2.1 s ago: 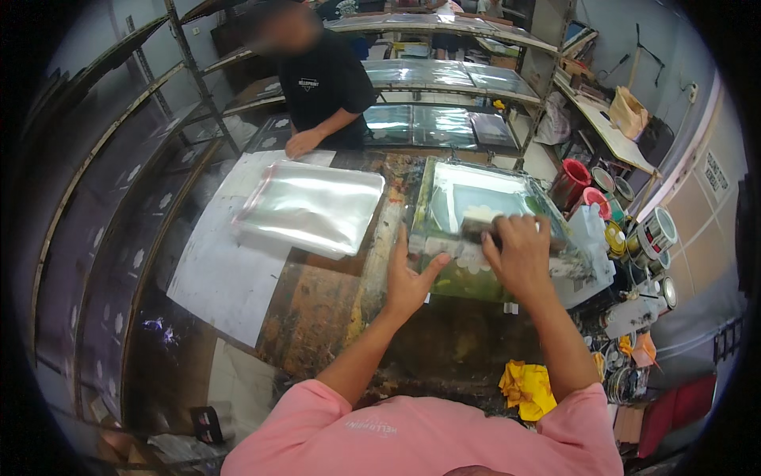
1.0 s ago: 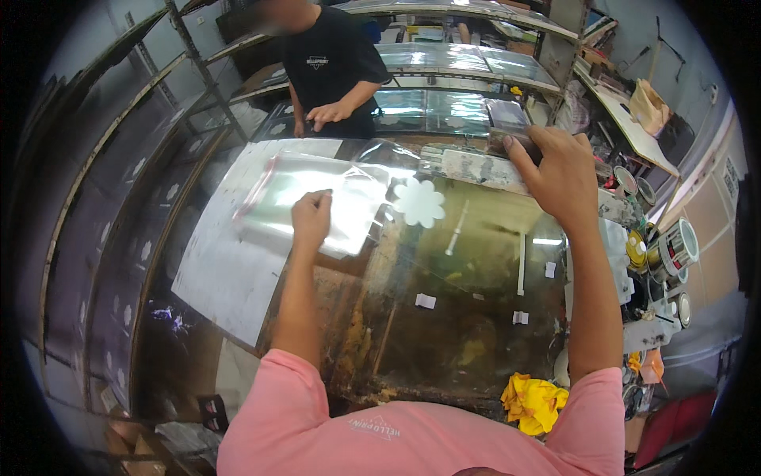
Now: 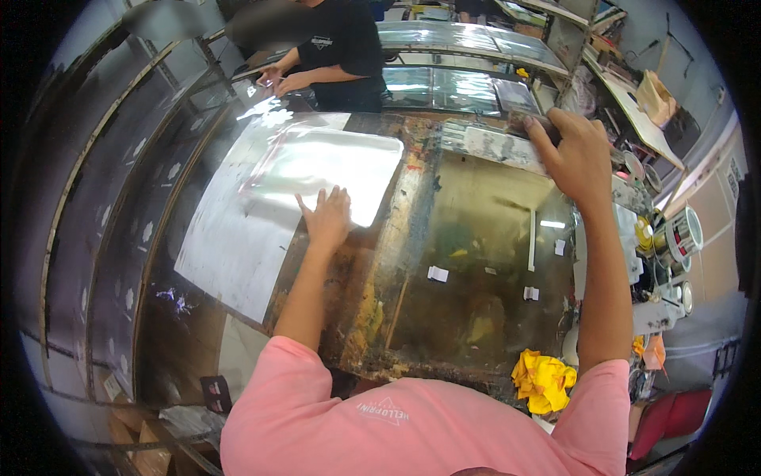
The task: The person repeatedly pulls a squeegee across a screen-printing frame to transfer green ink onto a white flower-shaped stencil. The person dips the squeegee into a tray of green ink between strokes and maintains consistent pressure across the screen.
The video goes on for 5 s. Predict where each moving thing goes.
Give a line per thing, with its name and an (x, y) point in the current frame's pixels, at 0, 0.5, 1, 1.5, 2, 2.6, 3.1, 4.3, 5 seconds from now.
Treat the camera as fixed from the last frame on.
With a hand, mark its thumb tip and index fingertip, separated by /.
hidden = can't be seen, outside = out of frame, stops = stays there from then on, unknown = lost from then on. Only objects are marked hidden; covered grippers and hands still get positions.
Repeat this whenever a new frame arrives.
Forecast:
screen-printing frame: (517, 143) (525, 136) (520, 128) (521, 137) (518, 135) (503, 220) (498, 223) (516, 190) (524, 125)
wooden squeegee: (547, 129) (547, 116) hidden hidden hidden (498, 268) (505, 206) (534, 190) (550, 105)
clear plastic bag: (327, 176) (448, 222) (491, 228) (492, 236) (489, 234) hidden hidden (485, 248) (493, 217)
left hand: (345, 199)/(340, 190) (485, 281)/(469, 238) (516, 314)/(512, 258) (517, 311)/(510, 267) (516, 309)/(513, 275) (453, 289)/(427, 244) (445, 303)/(422, 248) (462, 240)/(421, 191) (457, 213)/(443, 190)
right hand: (533, 123)/(556, 133) (522, 115)/(545, 121) (528, 99)/(551, 116) (529, 102)/(549, 115) (526, 107)/(551, 117) (487, 274)/(497, 269) (484, 211)/(492, 200) (519, 189)/(536, 183) (538, 103)/(547, 103)

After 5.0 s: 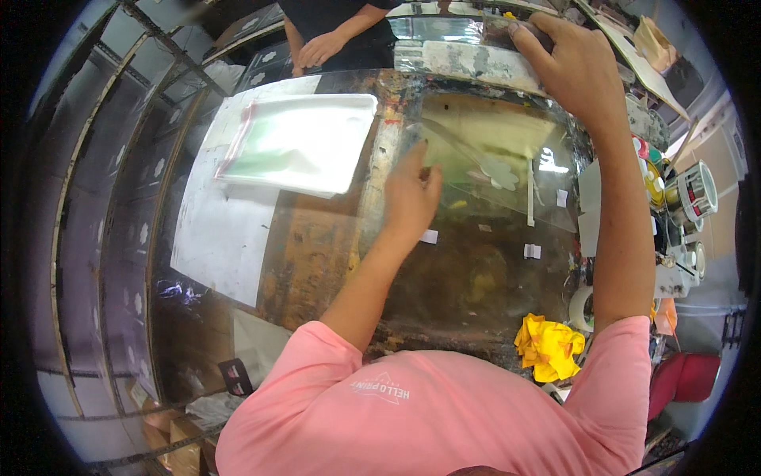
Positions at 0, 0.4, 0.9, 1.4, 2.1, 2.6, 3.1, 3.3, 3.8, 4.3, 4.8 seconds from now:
screen-printing frame: (505, 62) (500, 77) (500, 72) (501, 77) (505, 72) (497, 78) (493, 82) (499, 86) (495, 83) (495, 143) (492, 172)
wooden squeegee: (533, 36) (528, 47) (532, 48) (532, 55) hidden hidden hidden hidden hidden (517, 146) (496, 238)
clear plastic bag: (482, 169) (353, 126) (321, 106) (321, 106) hidden hidden hidden hidden hidden hidden hidden
clear plastic bag: hidden hidden hidden (293, 146) (440, 178) (485, 181) (490, 189) (488, 189) (481, 189) (482, 247) (482, 247)
left hand: (439, 168)/(422, 143) (296, 149)/(282, 127) (333, 172)/(314, 148) (326, 162)/(321, 162) (476, 245)/(462, 200) (524, 274)/(515, 209) (532, 280)/(523, 215) (533, 279)/(525, 213) (533, 286)/(527, 223) (445, 180)/(402, 134) (440, 261)/(409, 210)
right hand: (517, 33)/(530, 35) (520, 47)/(541, 39) (519, 47)/(535, 40) (516, 51)/(537, 41) (513, 37)/(542, 52) (513, 26)/(541, 42) (511, 26)/(539, 41) (512, 30)/(542, 48) (514, 41)/(536, 52) (493, 141)/(517, 124) (480, 252)/(486, 234)

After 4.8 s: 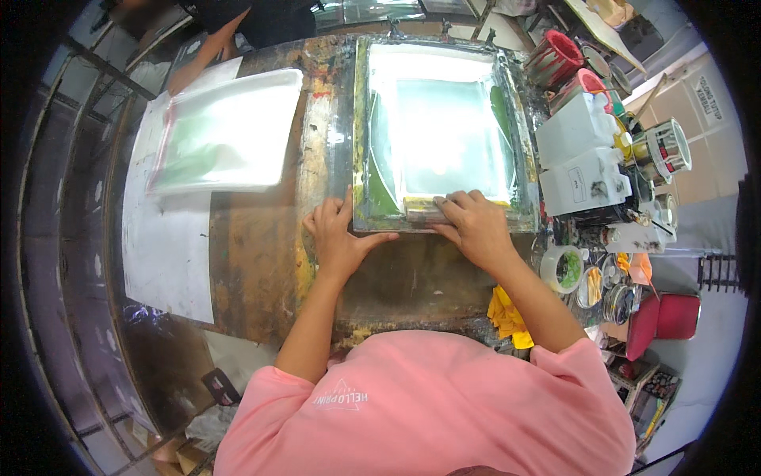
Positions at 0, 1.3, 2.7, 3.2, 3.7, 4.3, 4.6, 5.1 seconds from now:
screen-printing frame: (440, 137) (458, 130) (444, 15) (444, 25) (445, 26) (442, 43) (439, 45) (448, 44)
wooden squeegee: (452, 208) (469, 160) outside outside hidden hidden hidden hidden
clear plastic bag: (443, 252) (443, 252) (257, 114) (222, 44) (222, 44) hidden hidden hidden
clear plastic bag: hidden hidden hidden (222, 136) (337, 147) (430, 156) (434, 156) (427, 163)
left hand: (394, 239)/(352, 189) (394, 190)/(334, 146) (199, 129)/(192, 130) (256, 159)/(247, 150) (407, 187)/(387, 160) (496, 248)/(479, 184) (496, 251)/(484, 187) (424, 155)/(372, 111)
right hand: (436, 225)/(441, 204) (456, 168)/(472, 151) outside outside outside/(500, 13) outside outside outside/(495, 6)

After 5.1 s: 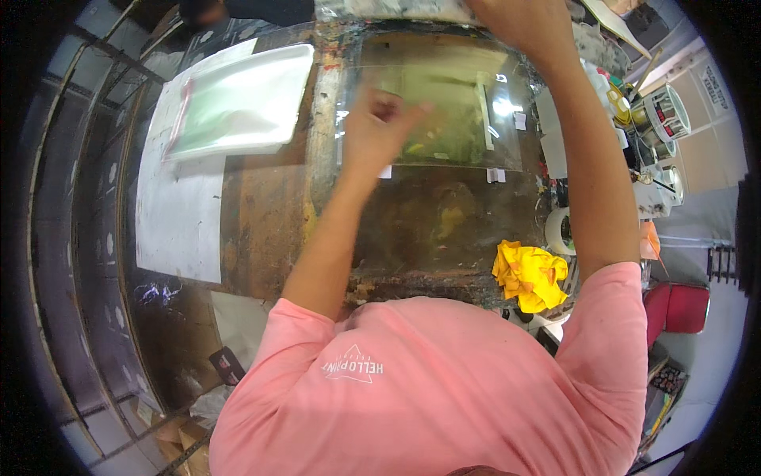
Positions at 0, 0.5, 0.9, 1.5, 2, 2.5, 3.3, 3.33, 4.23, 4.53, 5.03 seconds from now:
screen-printing frame: (440, 10) (445, 100) (443, 97) (443, 97) (443, 97) (443, 97) (443, 97) (443, 97) (465, 9) (465, 9) (456, 3)
wooden squeegee: hidden (455, 156) (453, 110) (450, 80) (461, 144) (454, 112) (458, 157) (457, 151) outside outside outside
clear plastic bag: (428, 119) hidden hidden hidden hidden hidden hidden hidden (430, 113) (433, 111) (331, 76)
left hand: (425, 109)/(377, 74) (403, 188)/(358, 141) (403, 199)/(359, 148) (402, 197)/(357, 146) (405, 189)/(357, 143) (401, 198)/(358, 147) (402, 191)/(357, 144) (402, 184)/(355, 139) (360, 147)/(340, 135) (376, 130)/(370, 125) (253, 92)/(252, 93)
right hand: outside (439, 167)/(454, 159) (434, 122)/(438, 105) (432, 89)/(441, 78) (442, 154)/(454, 141) (434, 123)/(436, 105) (443, 157)/(458, 144) (444, 154)/(460, 141) outside outside outside

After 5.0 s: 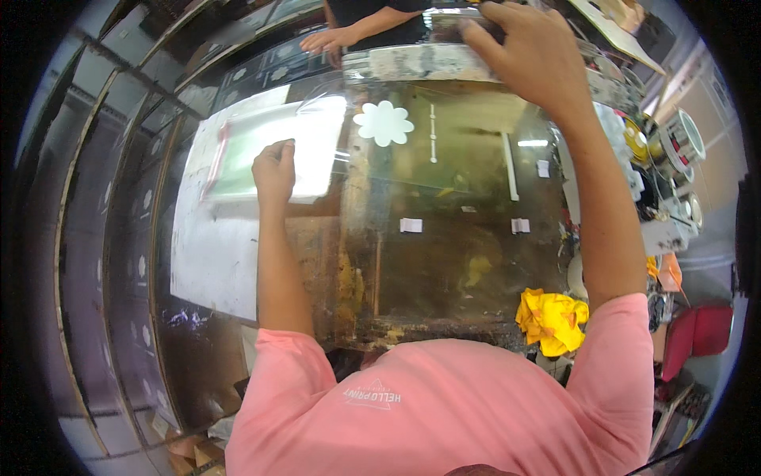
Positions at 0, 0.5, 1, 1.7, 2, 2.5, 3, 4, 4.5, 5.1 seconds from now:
screen-printing frame: (476, 57) (459, 55) (468, 54) (459, 59) (453, 65) (454, 66) (454, 69) (470, 151) stops
wooden squeegee: (482, 24) (481, 25) (485, 26) hidden hidden hidden hidden (481, 217) (463, 89) (482, 208)
clear plastic bag: (363, 129) (303, 111) (303, 111) hidden hidden hidden hidden hidden hidden hidden
clear plastic bag: hidden hidden (282, 148) (459, 169) (465, 171) (462, 170) (462, 170) hidden hidden hidden
left hand: (289, 143)/(288, 144) (302, 177)/(283, 160) (315, 158)/(314, 155) (527, 253)/(508, 192) (532, 253)/(513, 190) (536, 246)/(516, 179) (535, 249)/(517, 182) (431, 250)/(391, 205) (433, 251)/(389, 197) (432, 239)/(388, 196)
right hand: (470, 30)/(501, 38) (473, 28)/(490, 19) (469, 31)/(491, 22) (465, 16)/(496, 29) (463, 13)/(491, 23) (465, 15)/(495, 29) (464, 17)/(495, 30) (467, 232)/(471, 209) (448, 101)/(459, 92) (470, 215)/(485, 198)

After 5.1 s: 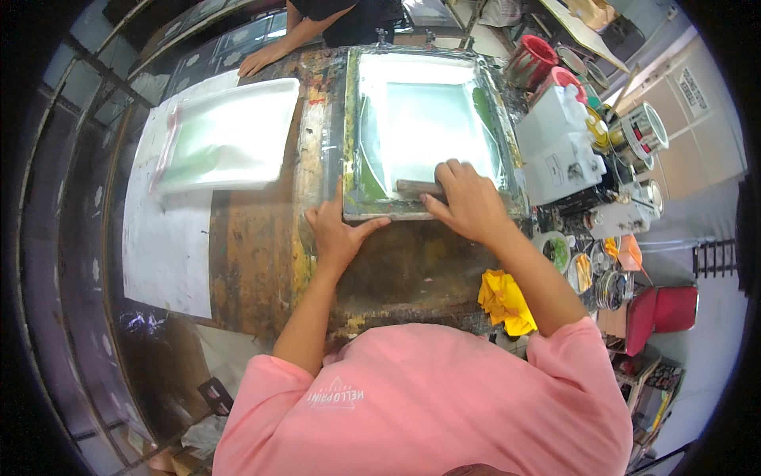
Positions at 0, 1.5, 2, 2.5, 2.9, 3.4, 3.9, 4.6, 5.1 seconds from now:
screen-printing frame: (428, 133) (429, 44) (425, 42) (436, 43) (429, 45) (407, 46) (441, 42) (427, 135) (427, 135)
wooden squeegee: (440, 189) (454, 13) (453, 12) (451, 16) hidden hidden hidden (438, 202) (420, 73)
clear plastic bag: hidden (270, 119) (257, 65) (257, 65) hidden hidden hidden hidden hidden
clear plastic bag: hidden hidden (225, 138) (328, 141) (415, 152) (417, 152) (418, 154) hidden hidden
left hand: (387, 222)/(341, 180) (203, 131)/(196, 138) (257, 166)/(245, 154) (387, 174)/(372, 160) (480, 230)/(453, 171) (483, 238)/(458, 179) (460, 192)/(422, 150) (386, 231)/(346, 196) (388, 233)/(341, 184)
right hand: (427, 197)/(443, 179) (442, 9)/(463, 1) (445, 11)/(467, 8) (439, 7)/(473, 20) (440, 1)/(469, 16) outside/(469, 7) (438, 10)/(467, 11) (419, 214)/(429, 196) (405, 82)/(417, 75)

